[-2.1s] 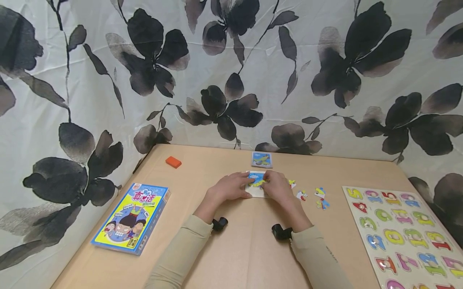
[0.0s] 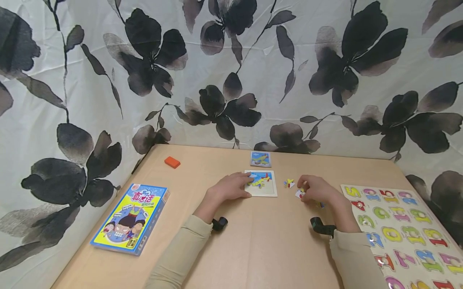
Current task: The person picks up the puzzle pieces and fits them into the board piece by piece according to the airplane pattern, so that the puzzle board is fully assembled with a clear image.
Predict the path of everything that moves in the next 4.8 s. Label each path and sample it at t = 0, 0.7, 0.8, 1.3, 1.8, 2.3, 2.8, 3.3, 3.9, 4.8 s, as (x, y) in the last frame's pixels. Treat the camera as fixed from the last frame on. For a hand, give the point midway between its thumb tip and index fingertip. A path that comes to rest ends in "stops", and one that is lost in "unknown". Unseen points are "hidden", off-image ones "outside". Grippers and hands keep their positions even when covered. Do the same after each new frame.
blue puzzle piece with yellow tip: (322, 204) (322, 204) (322, 204) (322, 204) (317, 198) (313, 198) (305, 192) (307, 197) (286, 184) (270, 182)
right hand: (299, 196) (300, 193) (300, 192) (307, 193) (322, 203) (316, 202) (304, 197) (304, 193) (285, 181) (269, 181)

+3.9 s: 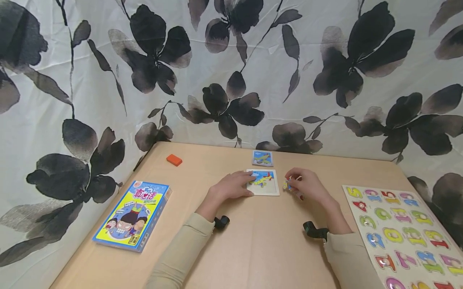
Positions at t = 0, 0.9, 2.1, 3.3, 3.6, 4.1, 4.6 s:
blue puzzle piece with yellow tip: (289, 184) (273, 181) hidden (272, 179) stops
right hand: (287, 181) (271, 180) (265, 182) (272, 178) stops

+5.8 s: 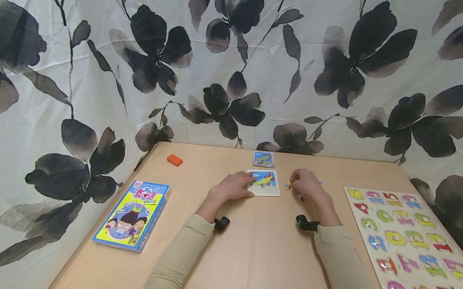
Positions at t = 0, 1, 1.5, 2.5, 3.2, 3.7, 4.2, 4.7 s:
yellow, white and blue puzzle piece: (291, 185) (281, 184) (265, 184) (253, 187) (257, 184) (277, 186) stops
right hand: (291, 185) (282, 181) (267, 182) (255, 188) (257, 188) (283, 183) (307, 185) (298, 198)

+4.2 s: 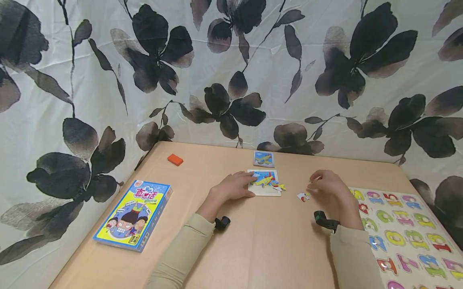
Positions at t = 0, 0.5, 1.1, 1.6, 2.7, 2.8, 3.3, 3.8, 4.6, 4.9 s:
white and red puzzle piece: (304, 197) (297, 196) (297, 194) (285, 191) (254, 188) (253, 188) (252, 189) (254, 189) stops
right hand: (308, 185) (299, 197) (298, 195) (287, 188) (255, 189) (256, 190) (253, 190) (256, 191) stops

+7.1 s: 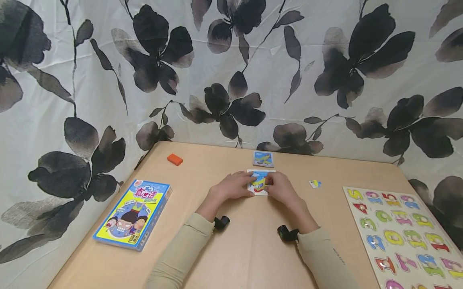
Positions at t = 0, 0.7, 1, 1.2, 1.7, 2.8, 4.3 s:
light blue and white puzzle piece with yellow stripe: (315, 184) (314, 183) (313, 183) (313, 183) (313, 185) (286, 182) (269, 186)
right hand: (264, 187) (304, 173) (311, 180) (311, 183) (310, 186) (286, 180) (268, 185)

